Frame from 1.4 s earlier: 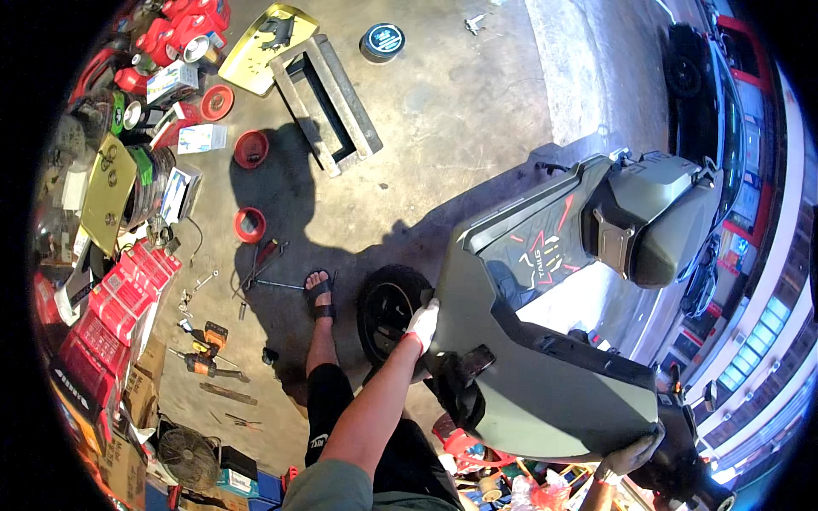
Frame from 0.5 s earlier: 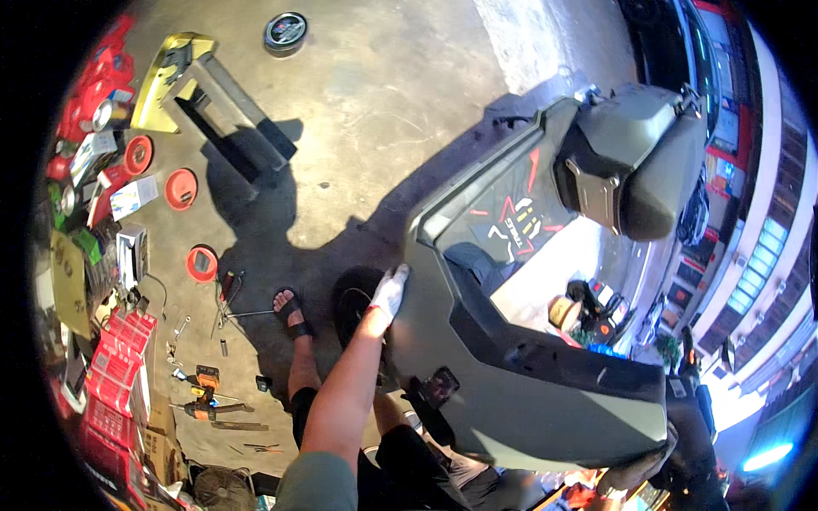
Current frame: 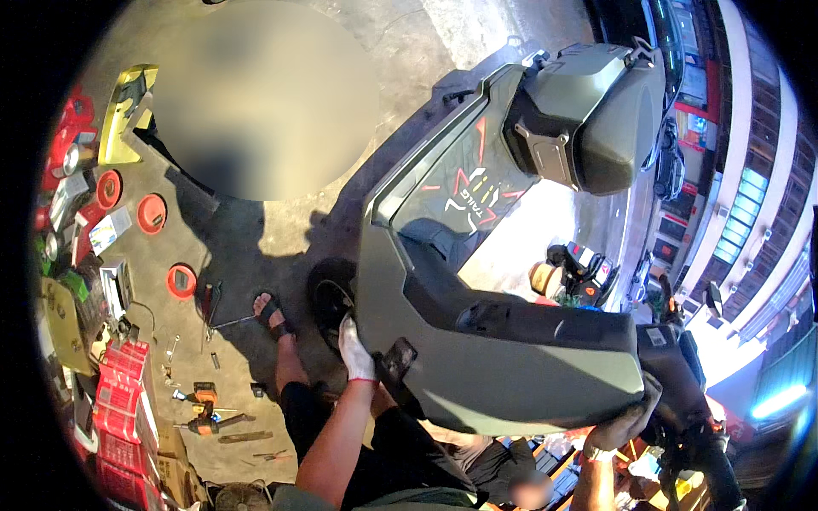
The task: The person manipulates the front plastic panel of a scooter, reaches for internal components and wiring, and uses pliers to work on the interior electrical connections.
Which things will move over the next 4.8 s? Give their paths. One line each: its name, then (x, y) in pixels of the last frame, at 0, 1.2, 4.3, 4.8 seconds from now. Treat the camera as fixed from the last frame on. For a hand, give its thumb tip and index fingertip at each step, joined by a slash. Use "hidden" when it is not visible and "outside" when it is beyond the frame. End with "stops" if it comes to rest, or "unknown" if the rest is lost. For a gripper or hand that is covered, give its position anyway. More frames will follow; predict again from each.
dark rectangular stool: (156, 151) (156, 151) (187, 138) (187, 130)
left hand: (349, 316)/(355, 307) (569, 401)/(568, 353) (227, 151)/(193, 142) (216, 156)/(188, 139)
right hand: (640, 410)/(638, 379) (639, 358)/(644, 331) unknown

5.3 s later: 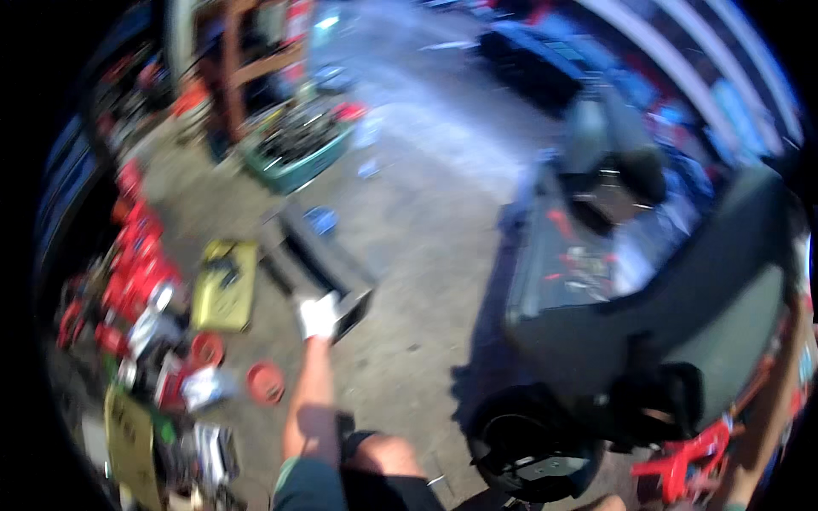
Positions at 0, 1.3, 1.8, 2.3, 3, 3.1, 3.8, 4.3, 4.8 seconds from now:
green scooter front panel: (722, 307) (713, 303) (714, 295) (716, 305) (708, 300) (703, 307) (687, 332) (686, 335) (681, 338)
dark rectangular stool: (317, 268) (301, 274) stops
left hand: (334, 298)/(326, 305) (507, 397)/(503, 378) (554, 410)/(564, 399) (563, 416)/(566, 414) (592, 425)/(590, 420) (584, 427)/(582, 420) (563, 434)/(577, 423) (571, 431)/(580, 418) (567, 440)/(576, 430)
right hand: (789, 230)/(793, 211) (784, 213)/(784, 210) (782, 197)/(779, 194) (786, 201)/(775, 202) (780, 221)/(773, 214) (782, 234)/(779, 212) (781, 247)/(773, 224) (768, 227)/(762, 218) (773, 229)/(765, 214)

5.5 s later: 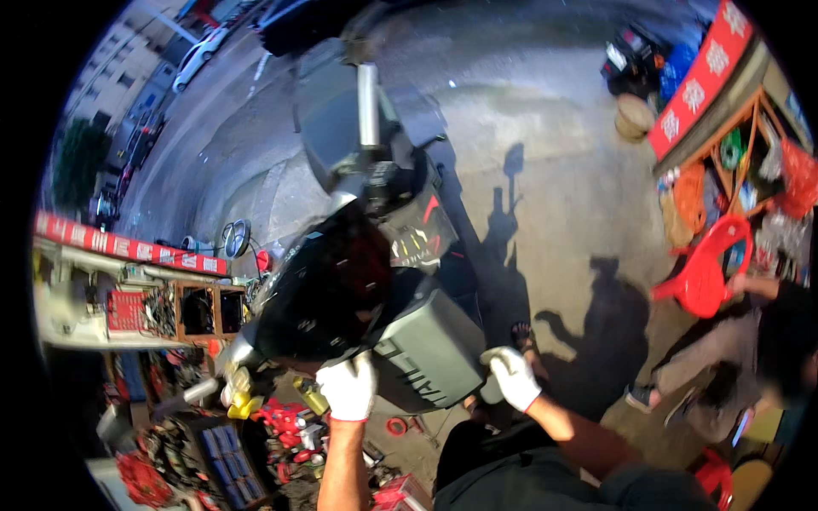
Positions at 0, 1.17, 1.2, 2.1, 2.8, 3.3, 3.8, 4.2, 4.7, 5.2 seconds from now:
green scooter front panel: (428, 358) (421, 379) (422, 379) (420, 385) (431, 360) (394, 388) (391, 365) (380, 370) (441, 300) (406, 352)
left hand: (362, 351)/(358, 358) (320, 385)/(299, 374) (323, 386)/(302, 375) (333, 386)/(319, 395) (361, 369)/(361, 376) (421, 420)/(424, 415) (423, 386)/(430, 383) (428, 384)/(439, 379) (457, 374)/(466, 364) (440, 388)/(445, 389)
right hand: (493, 361)/(488, 357) (467, 257)/(467, 233) (476, 250)/(475, 227) (493, 221)/(493, 209) (487, 298)/(480, 287) (384, 375)/(357, 358) (345, 378)/(328, 362) (305, 372)/(294, 363) (329, 369)/(332, 354) (350, 342)/(354, 327)

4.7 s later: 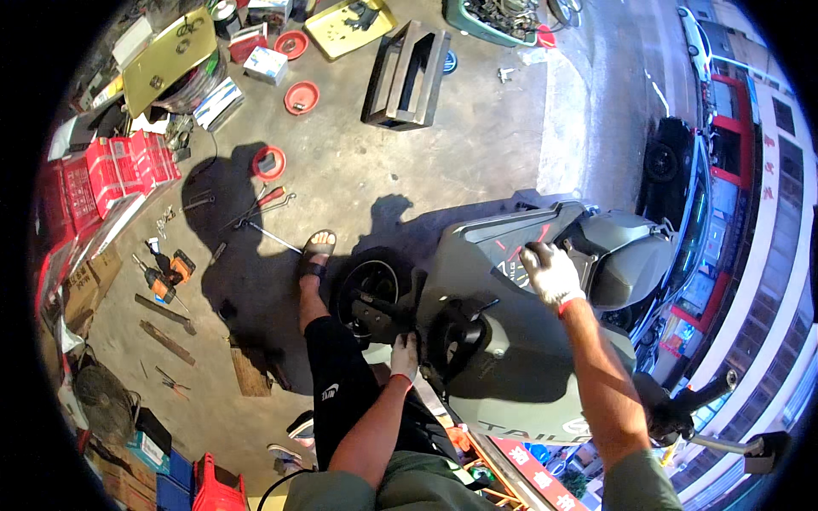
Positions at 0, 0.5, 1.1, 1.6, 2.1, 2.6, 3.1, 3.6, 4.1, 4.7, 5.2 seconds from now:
green scooter front panel: (530, 377) (527, 380) (537, 380) (525, 378) (494, 392) (486, 373) (461, 370) (502, 423) (494, 404) (510, 430) (486, 395)
left hand: (409, 333)/(409, 332) (417, 342)/(406, 336) (422, 338)/(420, 340) (419, 344)/(423, 344) (398, 344)/(399, 339) (378, 326)/(395, 320) (356, 318)/(360, 318) (359, 324)/(356, 319) (328, 291)/(318, 288) (327, 268)/(318, 259) (330, 149)/(316, 150)
right hand: (527, 253)/(531, 250) (513, 250)/(520, 252) (493, 242)/(512, 235) (476, 252)/(497, 229) (448, 249)/(466, 222) (554, 457)/(581, 440) (526, 458)/(538, 448) (522, 458)/(535, 444) (520, 456)/(543, 440) (530, 453)/(553, 444) (550, 442)/(551, 435)

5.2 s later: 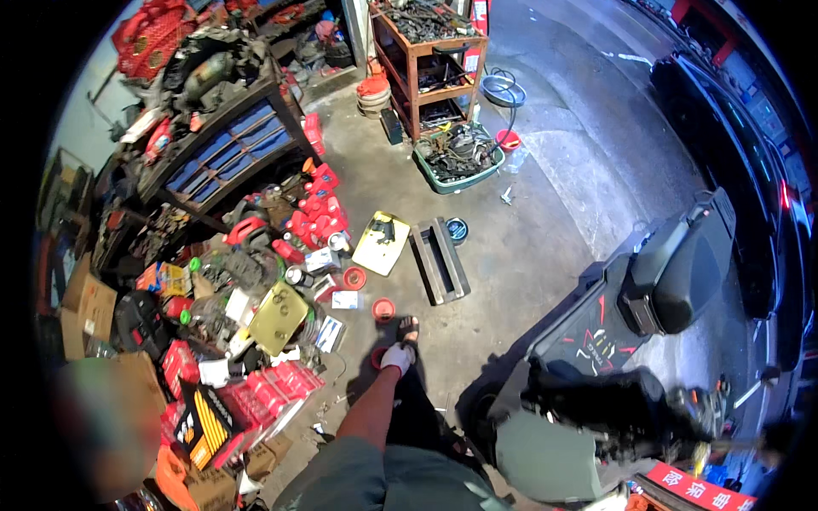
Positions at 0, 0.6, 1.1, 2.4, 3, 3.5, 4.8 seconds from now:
green scooter front panel: (547, 460) (493, 355) (506, 378) (557, 444) (560, 460) (588, 500) (588, 501)
small black plastic cover: (382, 229) (382, 229) (390, 228) (441, 266) (512, 363) (584, 465) (618, 470)
left hand: (410, 347)/(404, 349) (400, 276)/(393, 280) (387, 242)/(380, 237) (429, 283)/(431, 284) (487, 389)/(495, 384) (556, 478)/(560, 475) (587, 482)/(592, 473)
right hand: (612, 482)/(620, 476) (485, 324)/(490, 327) (434, 326)/(433, 331) (614, 450)/(613, 465) (599, 491)/(608, 505) (584, 498)/(614, 502) (609, 508)/(618, 491)

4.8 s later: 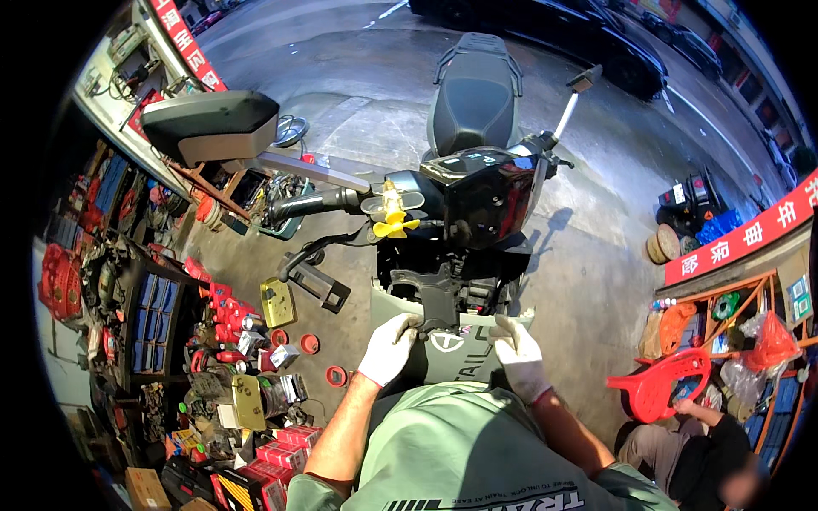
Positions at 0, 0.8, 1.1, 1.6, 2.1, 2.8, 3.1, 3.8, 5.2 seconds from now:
small black plastic cover: (435, 300) (453, 289) (449, 280) (455, 269) (453, 262) (459, 261) (457, 259) (451, 258) (459, 256)
left hand: (413, 332)/(418, 323) (415, 272)/(416, 268) (418, 264)/(416, 267) (424, 258)/(432, 249) (417, 244)/(427, 239) stops
right hand: (498, 343)/(499, 321) (489, 276)/(477, 281) (484, 274)/(472, 283) (490, 265)/(486, 272) (491, 257)/(481, 260) (493, 262)/(489, 262) (490, 260)/(490, 262) (496, 258)/(483, 258) (491, 257)/(483, 252)

